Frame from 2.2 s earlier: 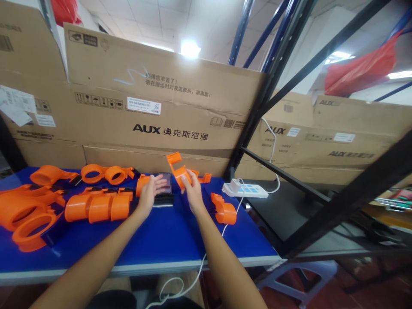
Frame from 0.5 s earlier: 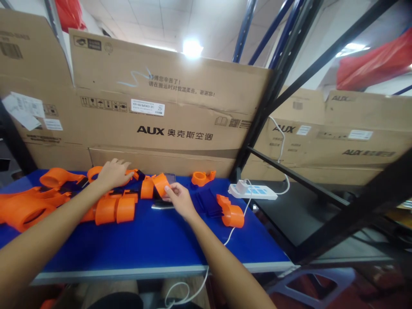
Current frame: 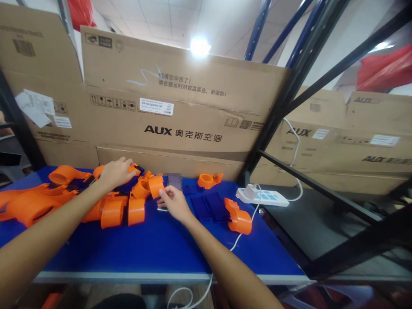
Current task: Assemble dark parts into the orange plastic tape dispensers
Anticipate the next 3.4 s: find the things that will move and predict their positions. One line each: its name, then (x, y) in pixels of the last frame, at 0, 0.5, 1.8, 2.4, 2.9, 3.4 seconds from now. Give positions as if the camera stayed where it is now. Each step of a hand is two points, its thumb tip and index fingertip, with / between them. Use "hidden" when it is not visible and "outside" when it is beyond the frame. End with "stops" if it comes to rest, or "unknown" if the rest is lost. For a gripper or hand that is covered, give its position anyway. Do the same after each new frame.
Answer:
orange tape dispenser: (131, 170) (133, 163) (178, 200) (170, 201) (172, 207) (174, 207)
left hand: (136, 170)/(132, 164) (139, 163)/(134, 157) (178, 180)/(180, 182) unknown
right hand: (160, 191)/(162, 194) (155, 182)/(158, 186) (183, 180)/(184, 174) (178, 188)/(178, 191) (180, 190)/(181, 195) (182, 190)/(184, 197)

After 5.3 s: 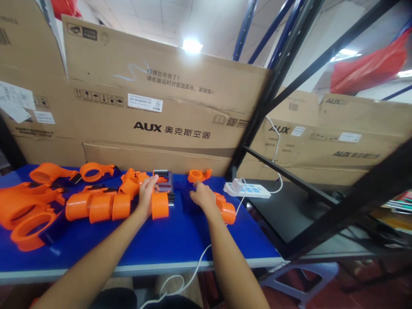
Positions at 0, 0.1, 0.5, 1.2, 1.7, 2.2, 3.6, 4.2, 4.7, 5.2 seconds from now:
orange tape dispenser: (160, 201) (160, 201) (162, 202) (165, 209) (166, 211) (163, 207) (164, 209) (165, 211) (158, 212) (162, 209)
dark blue plastic plate: hidden hidden (185, 182) (175, 187) (174, 186) (171, 185) (173, 186) (173, 187) (177, 188) hidden
left hand: (157, 176)/(156, 182) (158, 176)/(156, 182) (159, 176)/(159, 182) (168, 182)/(168, 182) (168, 183)/(167, 184) (162, 178)/(165, 183) (165, 180)/(164, 187) (165, 182)/(163, 192) (165, 181)/(161, 196) (162, 179)/(159, 193)
right hand: (194, 192)/(195, 184) (192, 190)/(194, 185) (184, 180)/(182, 177) (172, 187)/(171, 175) (174, 187)/(172, 174) (170, 187)/(170, 174) (171, 188)/(170, 179) (172, 188)/(169, 184) (178, 182)/(176, 190) (194, 176)/(194, 174)

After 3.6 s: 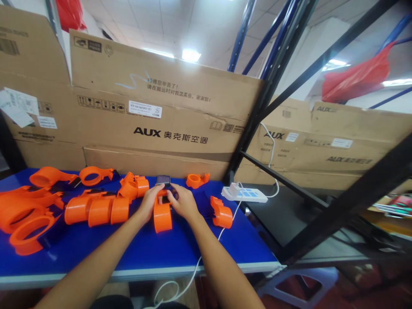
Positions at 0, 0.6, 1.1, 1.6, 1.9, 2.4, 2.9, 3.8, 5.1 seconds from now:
orange tape dispenser: (162, 213) (163, 215) (156, 216) (160, 213) (161, 213) (162, 212) (161, 212) (161, 212) (152, 203)
left hand: (164, 184)/(162, 190) (164, 186)/(162, 196) (164, 185)/(159, 199) (161, 183)/(157, 197) stops
right hand: (169, 192)/(168, 183) (170, 192)/(167, 188) (176, 186)/(175, 194) (192, 181)/(192, 178) (193, 180)/(192, 177) (170, 191)/(167, 180) (175, 188)/(174, 182) (175, 185)/(172, 181) (179, 185)/(180, 187)

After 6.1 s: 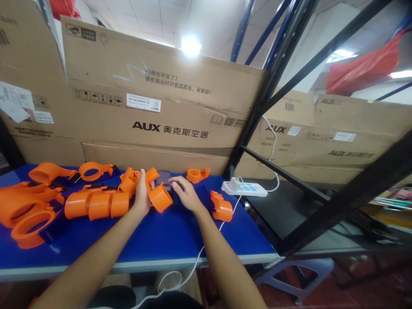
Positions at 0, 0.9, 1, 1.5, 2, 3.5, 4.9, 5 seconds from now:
orange tape dispenser: (158, 194) (173, 178) (170, 179) (150, 175) (151, 178) (142, 187) (123, 194) (123, 194)
orange tape dispenser: (120, 203) (120, 203) (120, 203) (120, 203) (118, 192) (114, 168) (182, 180) (179, 184)
left hand: (142, 169)/(149, 182) (177, 201)/(178, 197) (168, 203)/(168, 194) (135, 202)/(132, 193) (132, 195)/(127, 185) (125, 158)/(113, 160) (142, 175)/(147, 169) (139, 174)/(146, 169)
right hand: (173, 183)/(168, 181) (180, 173)/(177, 173) (176, 175)/(174, 174) (154, 168)/(157, 169) (156, 168)/(156, 173) (142, 180)/(145, 180) (187, 164)/(185, 168) unknown

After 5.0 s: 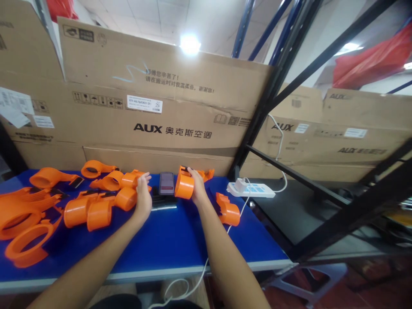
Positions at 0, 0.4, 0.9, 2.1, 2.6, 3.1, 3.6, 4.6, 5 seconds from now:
orange tape dispenser: (183, 187) (171, 203) (159, 212) (167, 211) (167, 211) (166, 209) (165, 209) (164, 211) (163, 217)
dark blue plastic plate: hidden hidden hidden hidden hidden hidden hidden (186, 186) (174, 191)
left hand: (142, 178)/(149, 173) (165, 183)/(167, 177) (162, 184)/(162, 183) (164, 185)/(165, 183) (163, 185)/(163, 183) (160, 183)/(162, 183) unknown

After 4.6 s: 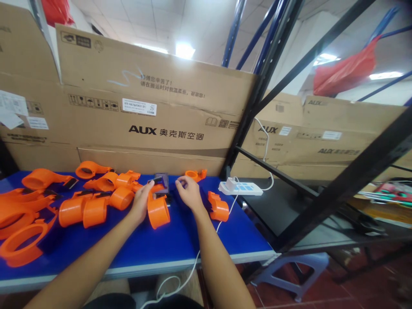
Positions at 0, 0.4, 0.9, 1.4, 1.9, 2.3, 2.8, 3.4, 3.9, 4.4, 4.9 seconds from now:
orange tape dispenser: (158, 209) (157, 214) (157, 214) (157, 214) (156, 213) (158, 212) (156, 212) (155, 212) (154, 216) stops
dark blue plastic plate: (180, 185) (168, 189) (167, 190) (166, 189) (165, 189) (166, 190) hidden hidden (165, 190) stops
right hand: (177, 183)/(177, 181) (163, 191)/(161, 183) (164, 191)/(161, 183) (165, 191)/(160, 181) (162, 191)/(161, 179) (166, 192)/(164, 178) (165, 195)/(164, 183) (164, 197)/(164, 184) (163, 192)/(164, 188) (164, 192)/(163, 191) (163, 191)/(163, 193)

